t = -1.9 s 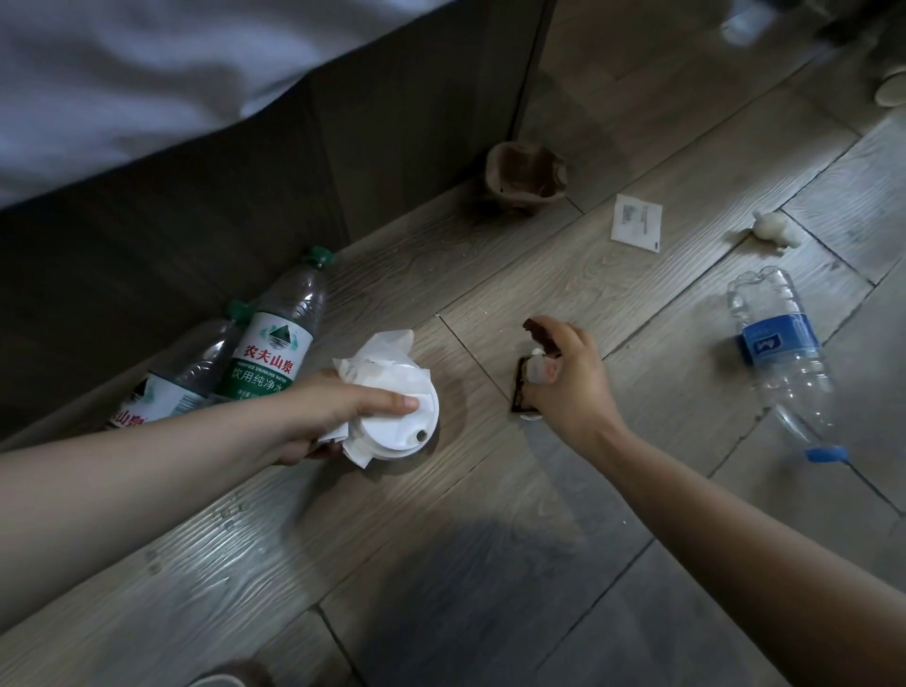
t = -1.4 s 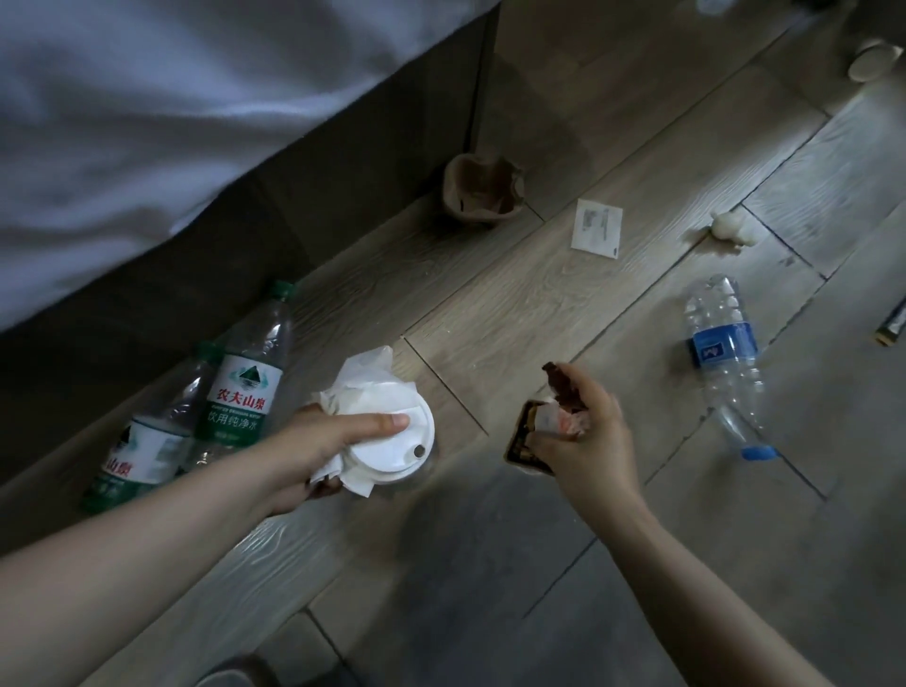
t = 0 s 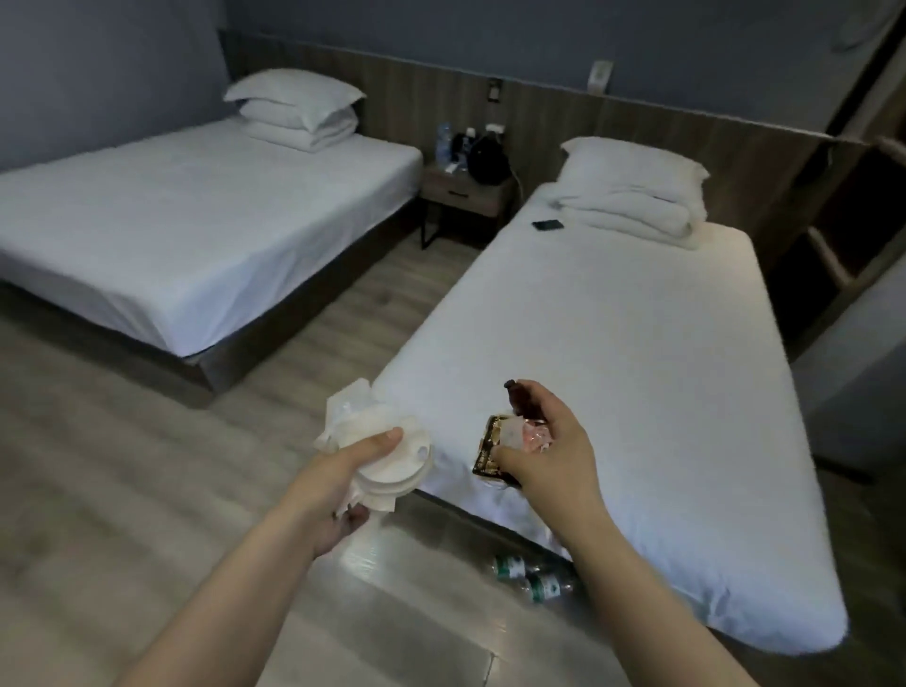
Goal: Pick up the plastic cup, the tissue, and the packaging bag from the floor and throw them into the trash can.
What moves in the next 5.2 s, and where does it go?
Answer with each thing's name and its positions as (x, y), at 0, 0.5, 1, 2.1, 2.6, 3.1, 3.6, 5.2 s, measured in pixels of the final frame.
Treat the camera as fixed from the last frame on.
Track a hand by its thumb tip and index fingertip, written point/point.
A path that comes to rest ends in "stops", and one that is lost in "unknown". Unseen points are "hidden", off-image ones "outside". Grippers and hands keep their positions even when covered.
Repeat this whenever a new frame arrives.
white lidded plastic cup with tissue: (379, 450) outside outside outside outside outside outside hidden
dark snack packaging bag: (511, 439) outside outside outside outside outside outside outside
left hand: (404, 444)/(389, 446) outside outside outside outside outside outside unknown
right hand: (500, 456)/(509, 386) outside outside outside outside outside outside outside

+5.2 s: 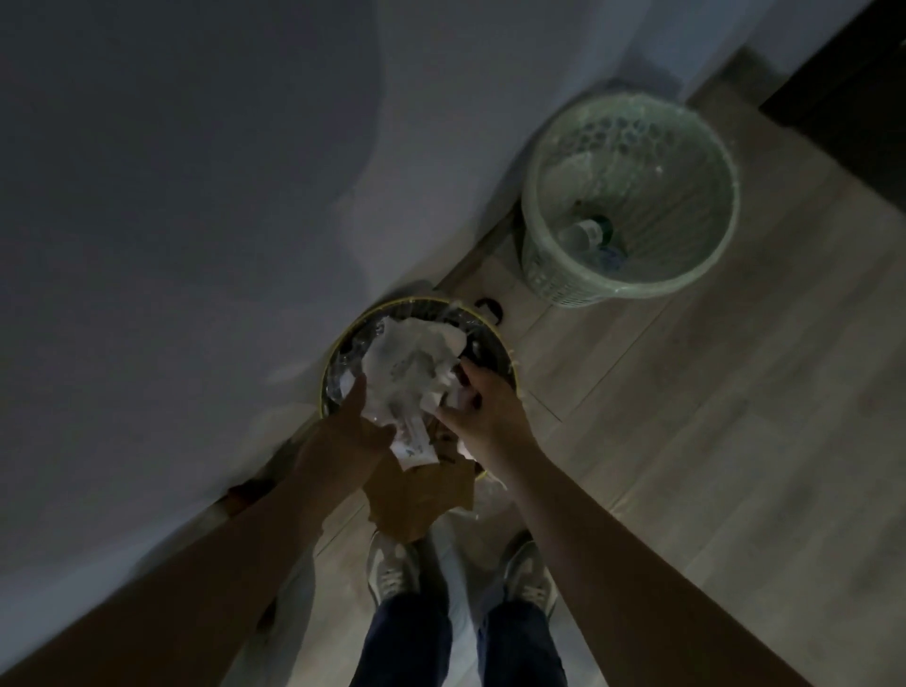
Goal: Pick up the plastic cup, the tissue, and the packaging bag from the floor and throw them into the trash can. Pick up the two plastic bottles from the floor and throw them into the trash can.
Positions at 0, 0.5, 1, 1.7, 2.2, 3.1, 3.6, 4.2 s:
right hand: (439, 401)/(453, 361) (462, 439)/(465, 404) unknown

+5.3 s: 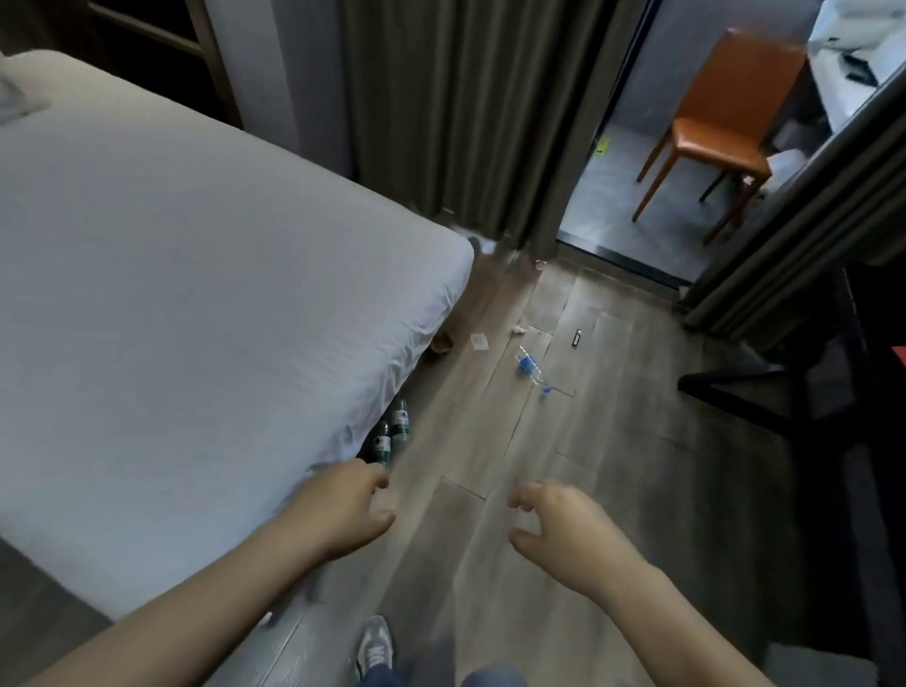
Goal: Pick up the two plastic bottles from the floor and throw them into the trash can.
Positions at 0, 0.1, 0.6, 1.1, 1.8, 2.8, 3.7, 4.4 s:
green-label water bottle: (382, 445) (382, 445) (382, 445) (382, 445) (382, 445) (396, 447) (547, 257) outside
green-label water bottle: (401, 424) (401, 424) (401, 424) (401, 424) (401, 424) (436, 428) (621, 269) outside
left hand: (398, 503)/(392, 473) (402, 474)/(395, 452) (425, 413)/(413, 412) (408, 458)/(396, 452) (392, 474)/(385, 453) (411, 460)/(390, 453) (572, 270)/(550, 271) (898, 195)/(893, 189)
right hand: (507, 522)/(502, 490) (505, 494)/(498, 467) (496, 396)/(488, 390) (444, 435)/(439, 420) (412, 447)/(400, 427) (430, 444)/(442, 435) (612, 267)/(626, 271) outside

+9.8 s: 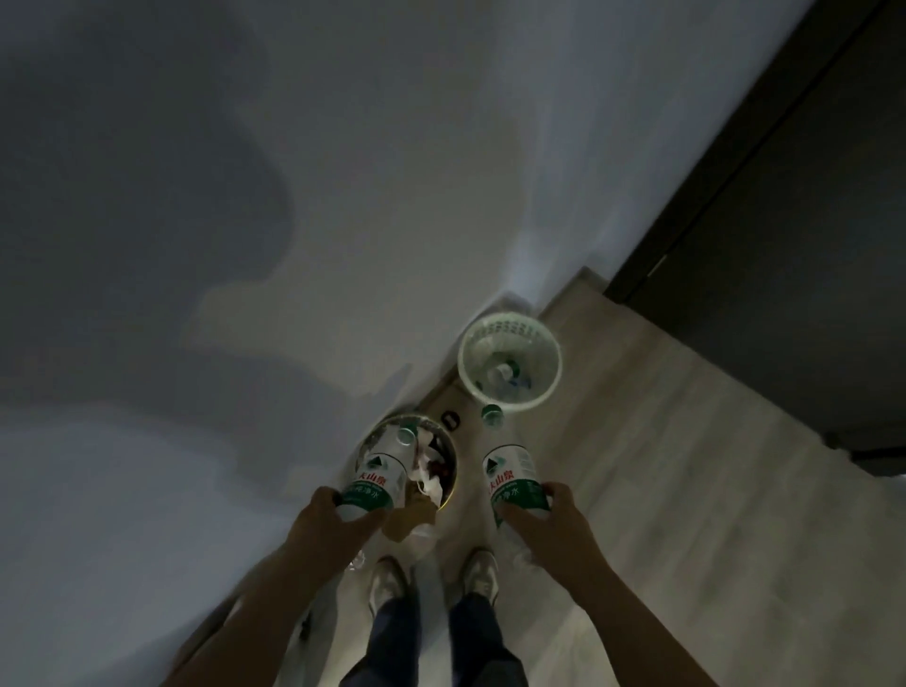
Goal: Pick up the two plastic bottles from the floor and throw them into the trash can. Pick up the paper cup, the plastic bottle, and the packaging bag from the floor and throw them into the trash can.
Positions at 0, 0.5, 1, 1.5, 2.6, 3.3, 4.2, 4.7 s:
green-label water bottle: (379, 479) (386, 479) (395, 468) (392, 471) (326, 504) hidden hidden hidden
green-label water bottle: (511, 479) (459, 463) (437, 453) (430, 449) (385, 464) hidden hidden hidden
left hand: (384, 509)/(344, 498) (389, 497)/(368, 485) (400, 492)/(382, 468) (398, 502)/(377, 459) (344, 413)/(336, 366) unknown
right hand: (501, 503)/(532, 483) (454, 483)/(480, 470) (433, 470)/(452, 460) (421, 465)/(451, 453) (438, 406)/(442, 359) unknown

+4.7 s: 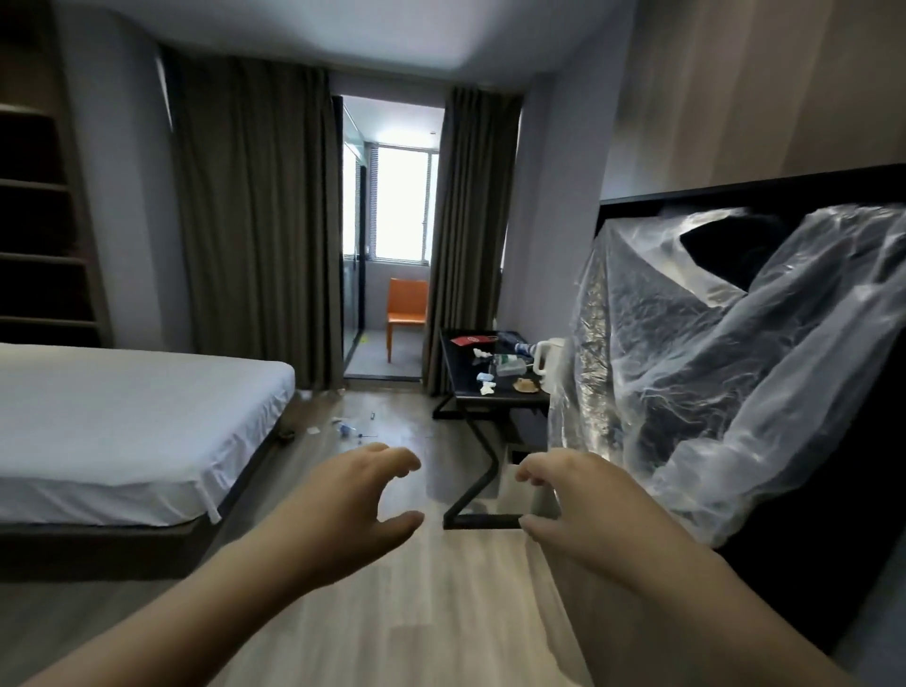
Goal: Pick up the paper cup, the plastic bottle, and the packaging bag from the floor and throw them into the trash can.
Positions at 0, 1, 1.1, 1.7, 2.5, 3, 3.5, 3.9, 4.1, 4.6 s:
left hand: (430, 511)/(433, 455) (384, 381)/(383, 366) (371, 374)/(369, 361) (359, 351)/(358, 343) (341, 328)/(339, 324) (325, 325)/(324, 323) (329, 321)/(327, 321) (327, 328)/(324, 329) (323, 330)/(321, 331) (322, 352)/(320, 354)
right hand: (519, 508)/(507, 471) (429, 376)/(423, 363) (415, 368)/(410, 356) (391, 346)/(388, 339) (366, 324)/(365, 321) (351, 324)/(351, 323) (354, 320)/(353, 320) (350, 324)/(351, 325) (346, 326)/(346, 328) (343, 349)/(344, 350)

